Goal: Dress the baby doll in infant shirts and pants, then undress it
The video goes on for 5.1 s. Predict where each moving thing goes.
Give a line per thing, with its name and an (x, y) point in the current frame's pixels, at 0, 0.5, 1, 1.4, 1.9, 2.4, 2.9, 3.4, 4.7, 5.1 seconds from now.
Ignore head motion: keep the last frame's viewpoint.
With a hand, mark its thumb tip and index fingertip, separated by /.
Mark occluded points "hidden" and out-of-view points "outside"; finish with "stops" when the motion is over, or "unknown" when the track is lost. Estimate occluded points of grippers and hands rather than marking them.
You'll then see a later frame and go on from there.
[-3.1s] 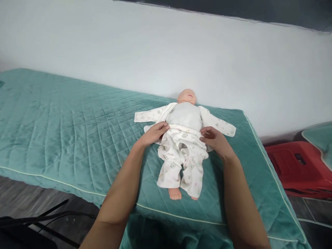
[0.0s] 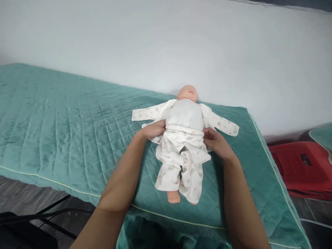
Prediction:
right hand: (199, 140)/(202, 136) (201, 136)/(202, 132) (197, 137)/(200, 132) (197, 135)/(199, 130) (198, 136)/(200, 131) (200, 135)/(199, 130) (201, 134)/(198, 130) (203, 134)/(203, 129) (197, 120)/(200, 123) (203, 120)/(206, 123)

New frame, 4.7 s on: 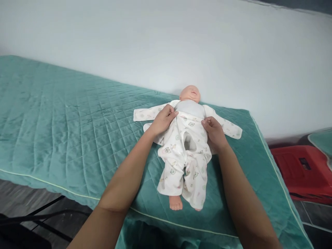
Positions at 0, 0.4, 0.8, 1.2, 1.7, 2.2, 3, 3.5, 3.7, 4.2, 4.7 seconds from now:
left hand: (177, 112)/(173, 115) (172, 115)/(168, 116) (172, 124)/(167, 125) (170, 119)/(167, 120) (167, 127)/(168, 127) (172, 126)/(177, 123) (170, 128)/(176, 125) (171, 124)/(173, 122) (171, 128)/(173, 126) (171, 127)/(175, 124) (174, 126)/(179, 124)
right hand: (202, 122)/(205, 124) (208, 122)/(210, 125) (205, 131)/(206, 130) (206, 131)/(206, 129) (201, 134)/(201, 131) (204, 130)/(203, 126) (201, 132)/(203, 129) (201, 130)/(202, 128) (200, 130)/(201, 130) (200, 131)/(199, 131) unknown

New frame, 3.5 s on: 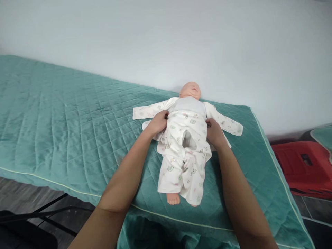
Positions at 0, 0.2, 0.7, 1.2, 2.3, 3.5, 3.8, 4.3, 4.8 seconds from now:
left hand: (170, 122)/(172, 119) (170, 125)/(172, 123) (171, 124)/(174, 122) (173, 123)/(179, 122) (180, 114)/(180, 114) (185, 101)/(180, 104) (181, 103)/(177, 107) (174, 107)/(169, 112) (170, 111)/(170, 113)

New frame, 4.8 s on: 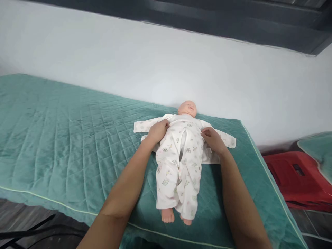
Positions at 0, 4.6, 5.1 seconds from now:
right hand: (200, 134)/(202, 133) (195, 133)/(191, 132) (193, 134)/(191, 133)

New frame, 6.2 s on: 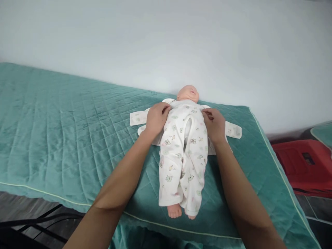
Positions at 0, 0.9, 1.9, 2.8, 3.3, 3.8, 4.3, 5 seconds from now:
white printed infant pants: (184, 152) (183, 155) (184, 154) (183, 152) (183, 150) (184, 150) (185, 151) (186, 159)
left hand: (169, 108)/(172, 109) (182, 111)/(177, 113) (178, 105)/(175, 107) (176, 105)/(183, 104) (175, 107)/(183, 104) (162, 137)/(167, 128) (166, 204)/(171, 195) (160, 218)/(163, 211)
right hand: (204, 113)/(202, 112) (193, 112)/(199, 119) (194, 106)/(198, 113) (195, 106)/(195, 107) (197, 108)/(191, 106) (207, 133)/(205, 123) (186, 207)/(178, 201) (197, 224)/(188, 218)

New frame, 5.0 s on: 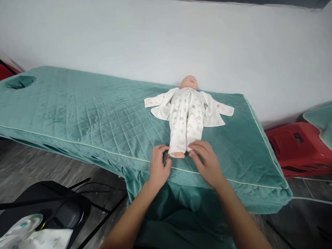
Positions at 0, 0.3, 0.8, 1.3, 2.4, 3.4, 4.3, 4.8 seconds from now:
left hand: (169, 155)/(171, 150) (187, 154)/(191, 147) (191, 154)/(195, 150) (176, 159)/(179, 148) (167, 130)/(170, 124) (182, 120)/(183, 118) (171, 126)/(176, 126) (160, 114)/(155, 111)
right hand: (193, 153)/(187, 149) (196, 155)/(196, 148) (206, 158)/(204, 157) (200, 161)/(200, 152) (206, 132)/(203, 124) (195, 129)/(192, 127) (198, 127)/(198, 131) (215, 121)/(219, 121)

